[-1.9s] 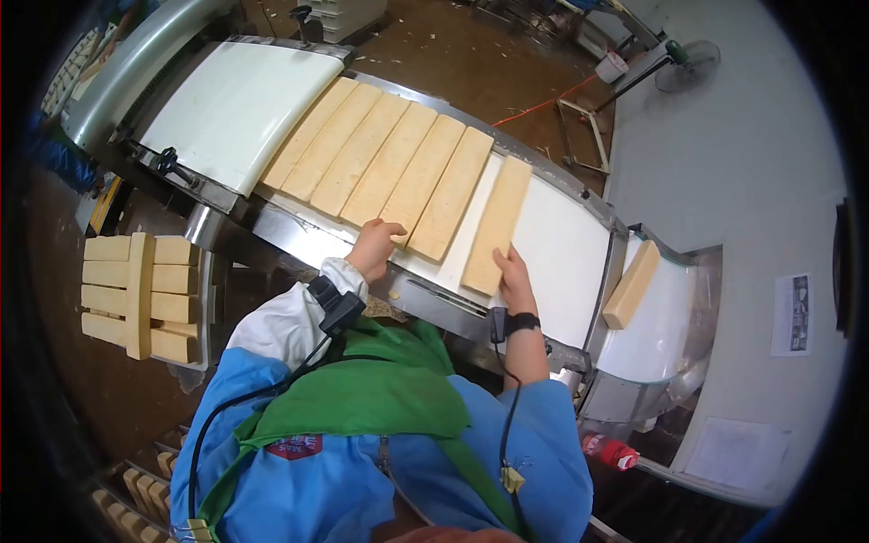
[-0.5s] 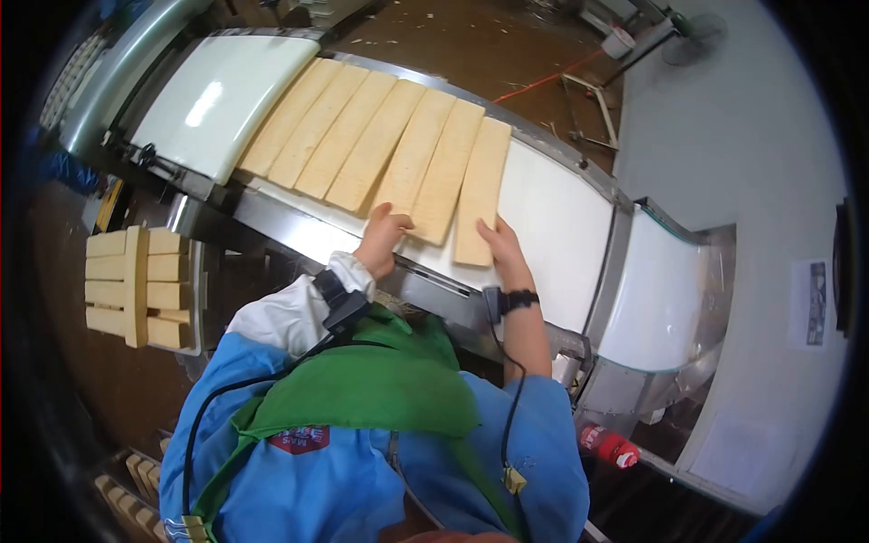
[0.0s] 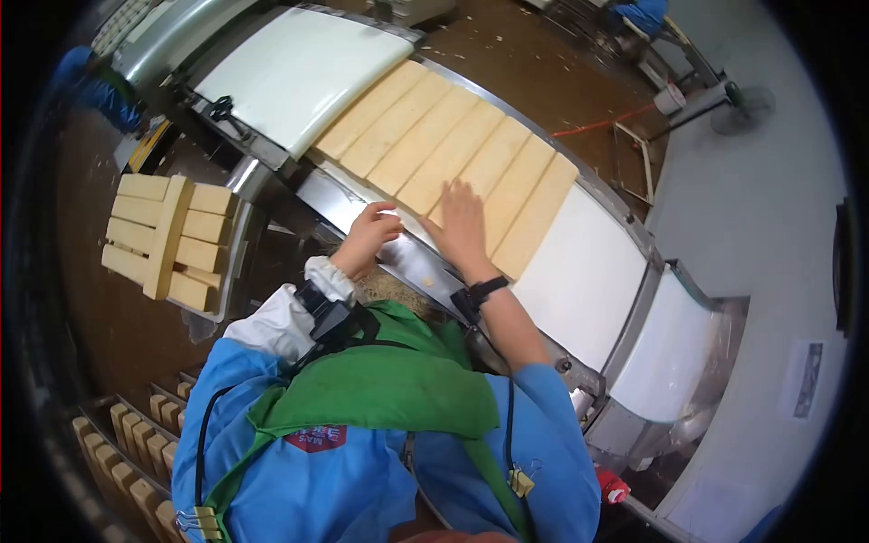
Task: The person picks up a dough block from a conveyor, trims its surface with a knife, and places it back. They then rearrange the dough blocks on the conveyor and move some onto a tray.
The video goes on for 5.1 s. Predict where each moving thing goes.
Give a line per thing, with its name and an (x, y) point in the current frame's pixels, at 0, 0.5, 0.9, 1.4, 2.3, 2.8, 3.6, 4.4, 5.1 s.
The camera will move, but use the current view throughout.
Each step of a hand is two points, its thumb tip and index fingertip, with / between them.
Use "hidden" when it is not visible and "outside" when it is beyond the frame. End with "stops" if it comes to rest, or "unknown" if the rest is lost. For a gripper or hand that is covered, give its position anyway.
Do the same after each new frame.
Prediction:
long pale dough block: (167, 238) (167, 238) (162, 236) (163, 236) (350, 150) (530, 214) (471, 193) stops
long pale dough block: (126, 265) (126, 265) (126, 265) (126, 265) (126, 265) (126, 265) (126, 265) (125, 265) (161, 286)
left hand: (398, 220)/(395, 207) (205, 255)/(202, 252) (169, 238)/(152, 226) (174, 214)/(162, 200) (354, 219)/(331, 151) (348, 249)/(338, 223) (188, 259)/(180, 259) (154, 265)/(133, 263) (152, 281)/(156, 278)
right hand: (425, 218)/(452, 182) (363, 181)/(374, 149) (348, 177)/(359, 144) (343, 221)/(363, 192) (380, 242)/(422, 204) (528, 227)/(525, 222) (376, 189)/(387, 154) (288, 202)/(301, 172) (259, 213)/(264, 179)

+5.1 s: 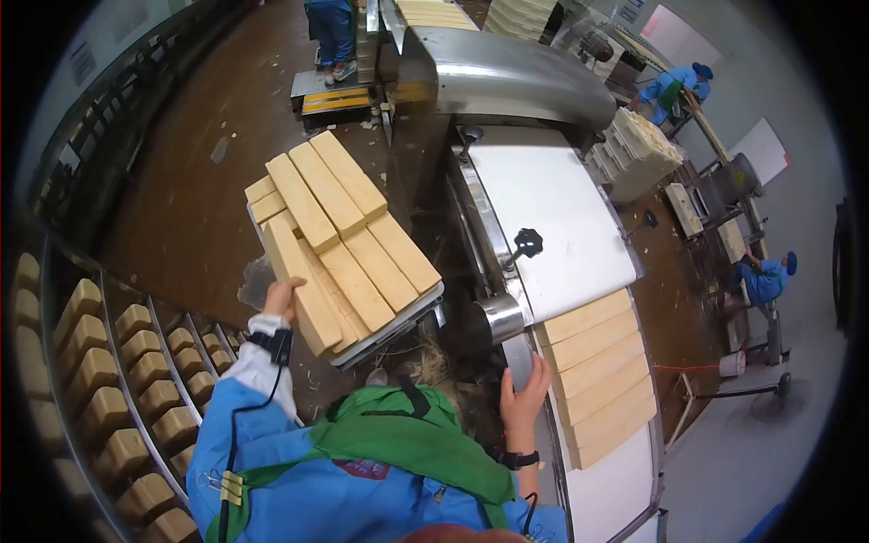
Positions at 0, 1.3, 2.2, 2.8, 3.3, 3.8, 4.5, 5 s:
long pale dough block: (300, 284) (618, 441) (618, 430) stops
long pale dough block: (323, 306) (323, 306) (323, 306) (323, 306) (315, 289) (318, 315) (626, 472) (630, 453)
left hand: (302, 279)/(303, 275) (458, 425)/(453, 416) (507, 412)/(507, 402) (450, 398)/(447, 394) (331, 298)/(295, 300) (331, 356)/(320, 317) (559, 461)/(562, 450) (514, 433)/(512, 428)
right hand: (509, 372)/(537, 355) (615, 443)/(612, 443) (585, 472)/(602, 466) (577, 450)/(601, 447) (589, 440)/(601, 444) (530, 412)/(558, 390) (619, 485)/(621, 476) (607, 439)/(630, 439)

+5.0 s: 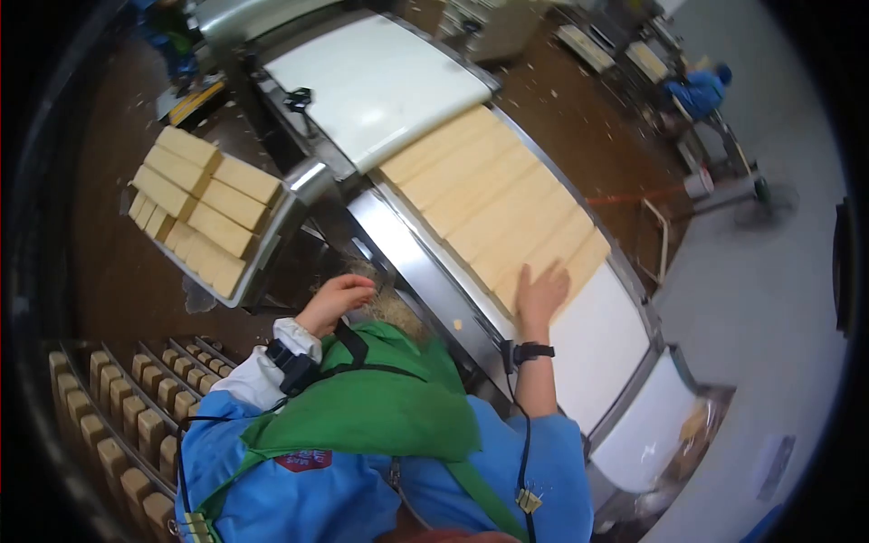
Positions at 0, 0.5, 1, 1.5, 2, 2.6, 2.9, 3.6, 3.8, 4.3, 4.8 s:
long pale dough block: (570, 278) (550, 267) stops
left hand: (370, 290)/(373, 286) (337, 295)/(338, 298) (351, 302)/(350, 310) (405, 299)/(403, 304) (422, 290)/(417, 292) (395, 301)/(390, 305) (324, 302)/(322, 306) (287, 297)/(288, 297) (289, 305)/(290, 306) (281, 309)/(282, 313) (268, 322)/(271, 328)
right hand: (525, 268)/(560, 261) (412, 212)/(432, 180) (419, 216)/(438, 187) (526, 327)/(543, 318) (520, 325)/(539, 314) (515, 314)/(548, 307) (491, 304)/(533, 278) (460, 259)/(481, 228) (440, 238)/(461, 206) (413, 211)/(437, 179) (394, 190)/(419, 160)

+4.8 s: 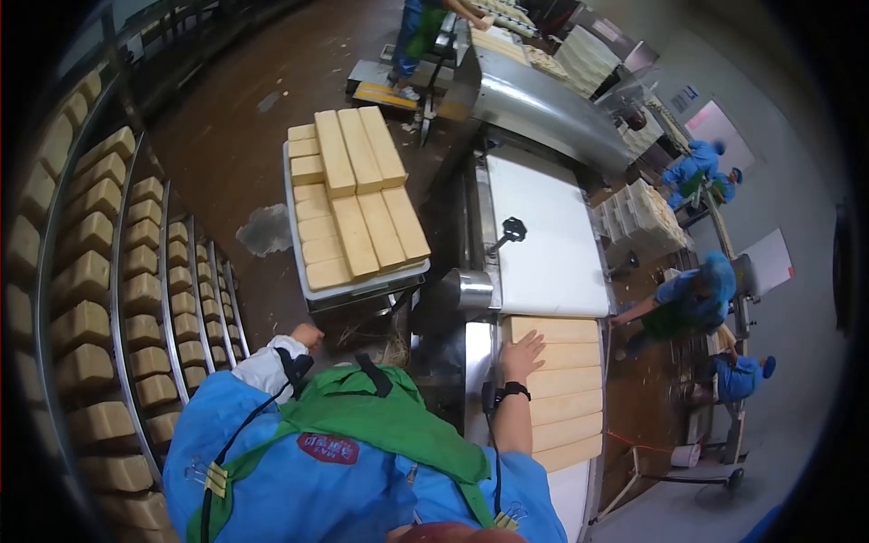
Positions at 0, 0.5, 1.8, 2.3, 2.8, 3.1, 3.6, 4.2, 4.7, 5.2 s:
long pale dough block: (334, 152) (334, 152) (349, 219) (421, 278) (549, 476) (549, 444) (547, 415) stops
long pale dough block: hidden hidden hidden outside outside outside outside outside (556, 500) (557, 456)
long pale dough block: hidden hidden hidden outside outside outside outside outside outside (550, 542)
left hand: (324, 335)/(321, 340) (345, 217)/(335, 200) (366, 234)/(327, 210) (433, 326)/(435, 279) (532, 442)/(529, 416) (539, 442)/(534, 406) (522, 461)/(524, 456) (522, 514)/(522, 512) (532, 510)/(527, 508) (531, 469)/(528, 468)
right hand: (508, 340)/(538, 333) (494, 374)/(522, 366) (462, 370)/(489, 357) (456, 404)/(498, 379) (550, 483)/(559, 476) (551, 451)/(551, 455) outside outside outside (523, 538)/outside

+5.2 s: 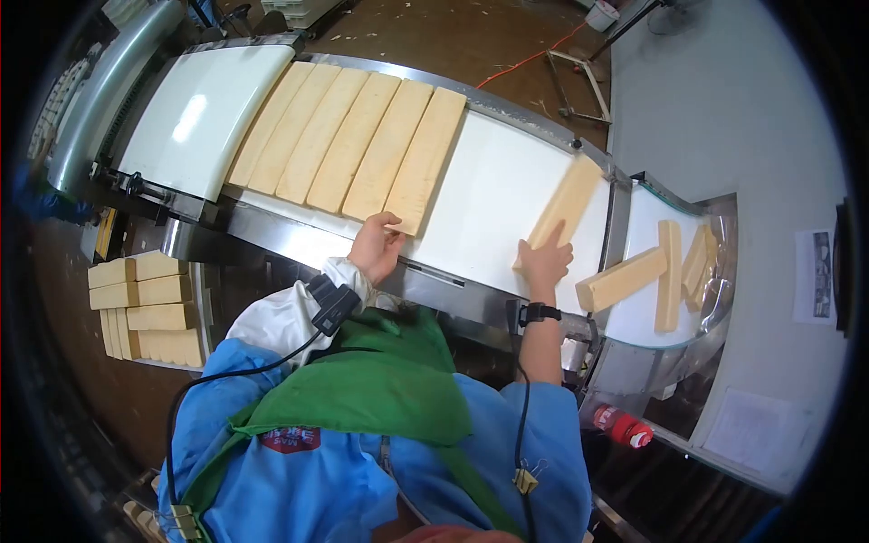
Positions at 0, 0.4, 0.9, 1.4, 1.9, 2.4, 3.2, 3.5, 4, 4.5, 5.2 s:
long pale dough block: (426, 160) (423, 159) (400, 142) stops
long pale dough block: (561, 213) (478, 184) (437, 153) stops
long pale dough block: (622, 280) (622, 280) (613, 270) (508, 194) (461, 162) stops
long pale dough block: (113, 296) (113, 296) (113, 296) (113, 296) (113, 296) (113, 296) (107, 306) (114, 305) (156, 318) (125, 259) (448, 169)
left hand: (395, 217)/(396, 219) (371, 210)/(376, 212) (358, 212)/(364, 215) (377, 216)/(378, 218) (354, 220)/(356, 222) (195, 305)/(195, 300) (124, 310)/(112, 311) (125, 301)/(113, 323) (147, 312)/(139, 327) (142, 288)/(118, 249) (360, 210)/(341, 191)
right hand: (529, 245)/(568, 223) (475, 216)/(475, 206) (594, 269)/(622, 288) (532, 236)/(515, 224) (375, 196)/(394, 162) (274, 202)/(272, 162) (217, 254)/(214, 227) (202, 265)/(195, 239) (198, 281)/(190, 258) (199, 325)/(177, 267) (445, 178)/(456, 182)

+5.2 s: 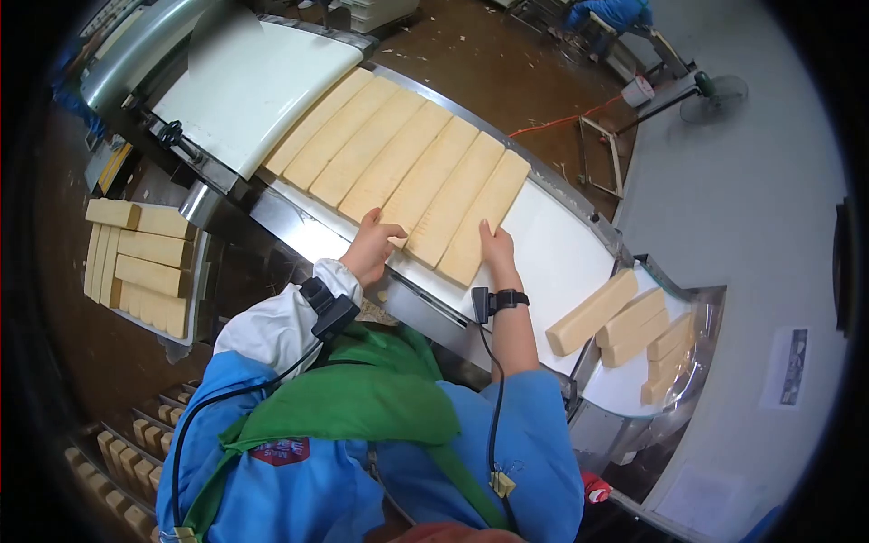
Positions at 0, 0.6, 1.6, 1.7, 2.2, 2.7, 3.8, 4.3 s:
long pale dough block: (485, 217) (468, 201) stops
long pale dough block: (592, 312) (573, 300) (491, 219) stops
long pale dough block: (630, 318) (630, 318) (616, 310) (616, 317) (571, 290) (505, 235) (482, 226) (482, 226)
long pale dough block: (113, 213) (113, 213) (113, 213) (113, 213) (113, 213) (113, 213) (124, 227) (174, 278)
left hand: (399, 235)/(380, 210) (420, 250)/(404, 227) (409, 259)/(410, 257) (407, 257)/(407, 255) (409, 261)/(412, 259) (306, 281)/(315, 275) (139, 233)/(141, 223) (150, 273)/(158, 256)
right hand: (476, 224)/(482, 229) (565, 318)/(566, 308) (597, 322)/(617, 321) (594, 335)/(617, 334) (574, 320)/(563, 306) (500, 263)/(500, 257) (323, 254)/(337, 235) (347, 261)/(363, 241)

